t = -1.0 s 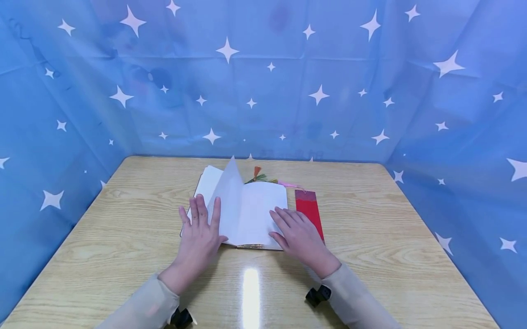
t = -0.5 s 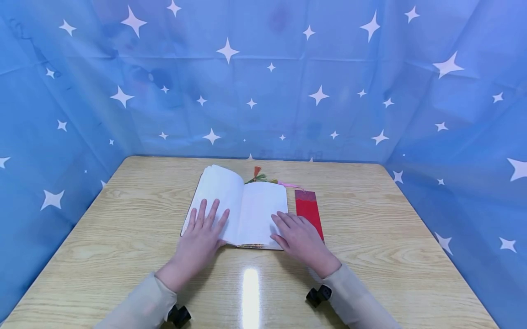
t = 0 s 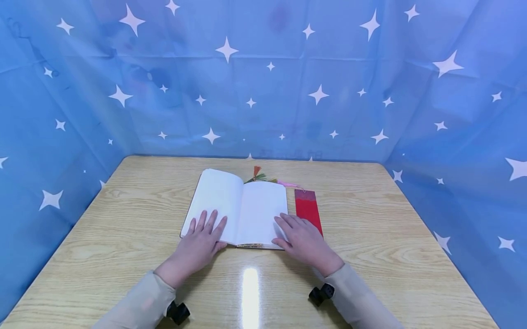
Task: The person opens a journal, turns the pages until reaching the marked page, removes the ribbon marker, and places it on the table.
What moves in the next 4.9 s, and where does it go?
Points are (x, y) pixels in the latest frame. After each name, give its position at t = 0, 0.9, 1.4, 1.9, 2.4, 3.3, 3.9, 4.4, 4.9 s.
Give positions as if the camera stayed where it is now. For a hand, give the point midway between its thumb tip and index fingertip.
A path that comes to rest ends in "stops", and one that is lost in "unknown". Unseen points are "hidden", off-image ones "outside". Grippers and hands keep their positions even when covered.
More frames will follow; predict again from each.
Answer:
right hand: (280, 232) (283, 235) (282, 237) (280, 236) (277, 234) (272, 229) (270, 224) (271, 220) (274, 218)

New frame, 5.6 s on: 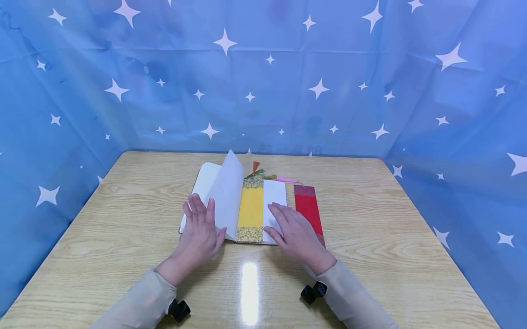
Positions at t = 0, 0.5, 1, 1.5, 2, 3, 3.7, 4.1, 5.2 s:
left hand: (225, 215) (228, 216) (228, 222) (227, 227) stops
right hand: (274, 220) (274, 222) (273, 223) (270, 223) (269, 219) (268, 209) (267, 208) (268, 208) (274, 206)

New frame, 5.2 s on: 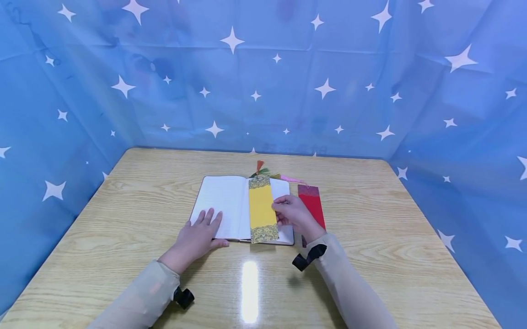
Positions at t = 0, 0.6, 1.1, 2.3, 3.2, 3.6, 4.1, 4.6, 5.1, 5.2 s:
yellow bookmark with green tassel: (262, 208) (271, 208) (279, 207) (310, 207) (329, 209) (338, 211) (341, 216) stops
right hand: (278, 205) (287, 206) (296, 205) (327, 207) (347, 209) (357, 211) (360, 215) (361, 219) (354, 218) (352, 218)

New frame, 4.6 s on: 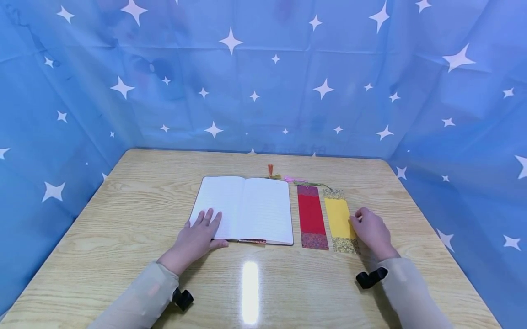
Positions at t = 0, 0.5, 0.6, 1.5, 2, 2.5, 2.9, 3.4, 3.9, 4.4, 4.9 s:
right hand: (360, 219) (354, 218) (351, 218) (332, 218) (321, 218) (310, 218) (301, 220) (289, 228) (287, 231) stops

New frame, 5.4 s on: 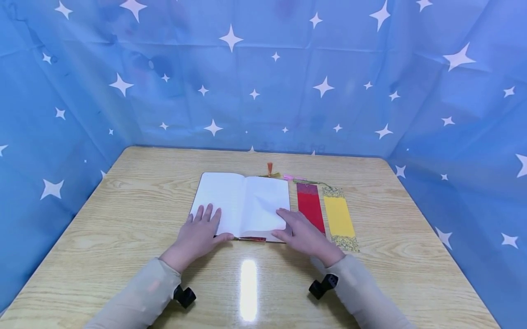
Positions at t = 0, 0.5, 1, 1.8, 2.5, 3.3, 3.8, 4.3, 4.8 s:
left hand: (232, 223) (237, 221) (246, 217) (237, 210) (234, 213) (230, 220) unknown
right hand: (281, 222) (277, 216) (275, 213) (282, 213) (285, 219) (287, 226) (286, 229) (284, 238) (281, 231)

